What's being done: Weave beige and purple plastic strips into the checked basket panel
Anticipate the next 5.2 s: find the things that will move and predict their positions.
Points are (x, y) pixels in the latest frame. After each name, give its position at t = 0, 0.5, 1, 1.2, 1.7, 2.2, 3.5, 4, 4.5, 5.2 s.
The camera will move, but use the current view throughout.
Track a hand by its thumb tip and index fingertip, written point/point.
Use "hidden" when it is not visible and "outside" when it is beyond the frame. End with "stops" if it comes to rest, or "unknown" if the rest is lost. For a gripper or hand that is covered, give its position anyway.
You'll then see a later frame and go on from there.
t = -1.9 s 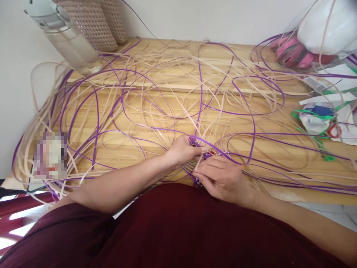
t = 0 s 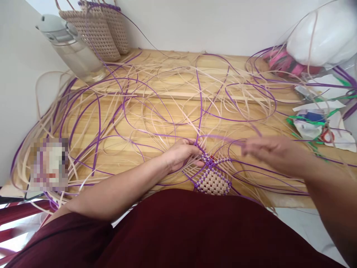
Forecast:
beige plastic strip: hidden hidden hidden (210, 133) (209, 132) (209, 137) (208, 141) hidden hidden (206, 138)
left hand: (202, 155)/(203, 151) (206, 151)/(205, 149) (210, 149)/(205, 149) (213, 152)/(203, 149) (210, 152)/(206, 149) (213, 153)/(207, 151) (213, 154)/(207, 153) stops
right hand: (245, 147)/(245, 155) (235, 135)/(221, 127) (232, 129)/(225, 128) (221, 132)/(213, 130) (218, 142)/(210, 139) (215, 150)/(206, 145) (205, 159)/(199, 150) unknown

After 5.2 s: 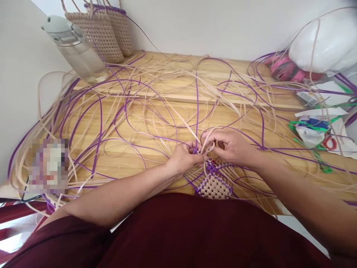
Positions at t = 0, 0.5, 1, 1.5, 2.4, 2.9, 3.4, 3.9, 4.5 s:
beige plastic strip: (209, 141) (208, 144) (212, 146) (211, 145) (213, 149) hidden hidden hidden hidden
left hand: (212, 158)/(202, 151) (212, 158)/(200, 149) (211, 157)/(201, 151) (211, 158)/(202, 151) (212, 160)/(207, 152) (214, 161)/(210, 162) (215, 163)/(208, 160) (213, 162)/(207, 163) (213, 165)/(207, 163)
right hand: (212, 147)/(204, 146) (211, 148)/(200, 144) (221, 147)/(219, 151) (219, 150)/(220, 156) (216, 157)/(215, 158) (206, 162)/(209, 169) (207, 165)/(211, 173) (212, 170)/(214, 171) (222, 166)/(215, 164)

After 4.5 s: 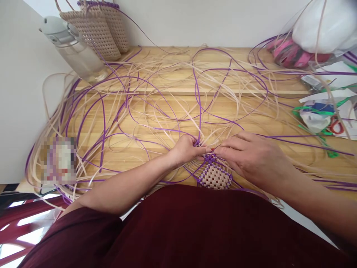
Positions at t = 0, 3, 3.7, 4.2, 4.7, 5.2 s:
purple plastic strip: hidden (217, 137) (187, 130) stops
left hand: (215, 154)/(208, 153) (216, 148)/(212, 148) (213, 150)/(209, 146) (212, 145)/(207, 143) (212, 145)/(204, 142) (212, 146)/(207, 140)
right hand: (223, 154)/(216, 153) (217, 131)/(229, 134) (198, 134)/(197, 139) (197, 134)/(197, 139) (207, 135)/(205, 138) (197, 133)/(193, 132)

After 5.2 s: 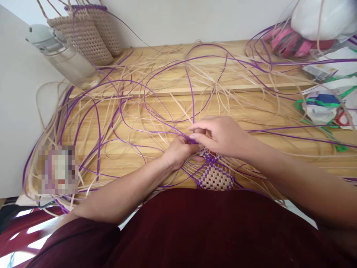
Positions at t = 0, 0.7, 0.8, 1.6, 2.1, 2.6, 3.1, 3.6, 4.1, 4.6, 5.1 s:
checked beige and purple woven panel: (215, 175) (216, 176) (215, 176) (216, 175) (215, 176) (212, 178) (207, 172) (207, 168) (208, 167) (210, 165) (212, 165)
purple plastic strip: (181, 133) (174, 123) (178, 128) (180, 128) (180, 130) hidden hidden hidden hidden hidden hidden
beige plastic strip: hidden hidden hidden hidden (204, 143) (199, 152) (196, 163) (194, 164) (193, 164) (195, 163) (200, 162)
left hand: (209, 148)/(204, 142) (211, 149)/(206, 142) (211, 148)/(206, 144) (212, 149)/(206, 144) (210, 147)/(203, 145) (206, 149)/(202, 145) (208, 145)/(200, 144) (204, 145)/(200, 144) (207, 148)/(197, 154) (208, 144)/(202, 151) (211, 150)/(206, 154)
right hand: (192, 136)/(189, 135) (179, 124)/(178, 125) (185, 123)/(184, 126) (189, 135)/(191, 136) (208, 140)/(203, 142) (206, 154)/(204, 154) (201, 173)/(196, 168) (199, 176)/(197, 183) (197, 173)/(190, 174) (195, 175)/(190, 179) (198, 173)/(195, 174)

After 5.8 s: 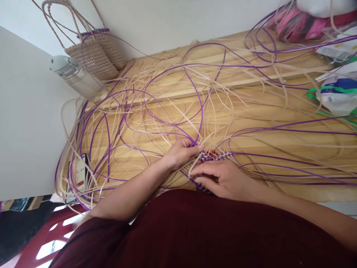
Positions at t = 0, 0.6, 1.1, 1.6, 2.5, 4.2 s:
checked beige and purple woven panel: (211, 170) (215, 176) (213, 176) (213, 174) (217, 180) (216, 176)
beige plastic strip: (195, 163) (214, 139) (208, 137) (208, 142) (200, 145) (226, 108)
left hand: (209, 147)/(204, 154) (210, 152)/(205, 154) (206, 144)/(205, 153) (210, 150)/(203, 155) (200, 150)/(199, 148) (204, 145)/(199, 147)
right hand: (200, 178)/(193, 180) (223, 133)/(227, 134) (218, 138)/(211, 137) (209, 142)/(217, 145) (201, 149)/(202, 150) (250, 41)/(255, 46)

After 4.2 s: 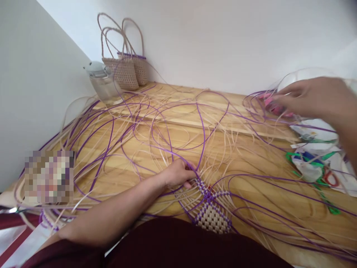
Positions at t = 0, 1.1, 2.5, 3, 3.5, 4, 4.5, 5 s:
beige plastic strip: (229, 149) (230, 163) (210, 166) (208, 165) (195, 195) (199, 176) (200, 175) (203, 177)
left hand: (205, 177)/(198, 177) (206, 179)/(198, 177) (206, 183)/(200, 182) (202, 181)/(200, 182) (207, 183)/(201, 183) (206, 187)/(202, 184) stops
right hand: (255, 111)/(256, 113) (303, 157)/(302, 163) (216, 180)/(207, 173) (213, 178)/(205, 170) (193, 183)/(191, 177) (208, 172)/(199, 169) (208, 168)/(200, 165) (214, 185)/(204, 189)

